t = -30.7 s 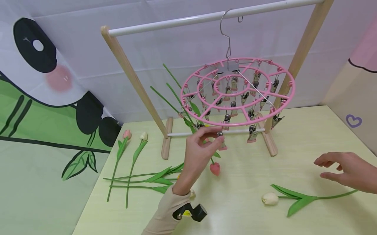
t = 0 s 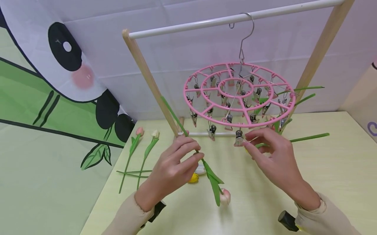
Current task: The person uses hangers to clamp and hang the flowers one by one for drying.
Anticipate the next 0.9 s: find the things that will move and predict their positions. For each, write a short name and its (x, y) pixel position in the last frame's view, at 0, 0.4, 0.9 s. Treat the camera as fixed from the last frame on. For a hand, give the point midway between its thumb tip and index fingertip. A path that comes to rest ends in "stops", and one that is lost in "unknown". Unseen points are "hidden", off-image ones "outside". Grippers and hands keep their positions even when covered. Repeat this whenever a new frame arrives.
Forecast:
pale pink tulip: (203, 160) (207, 161) (215, 163)
left hand: (197, 156) (200, 156) (208, 155)
right hand: (239, 141) (226, 154) (210, 161)

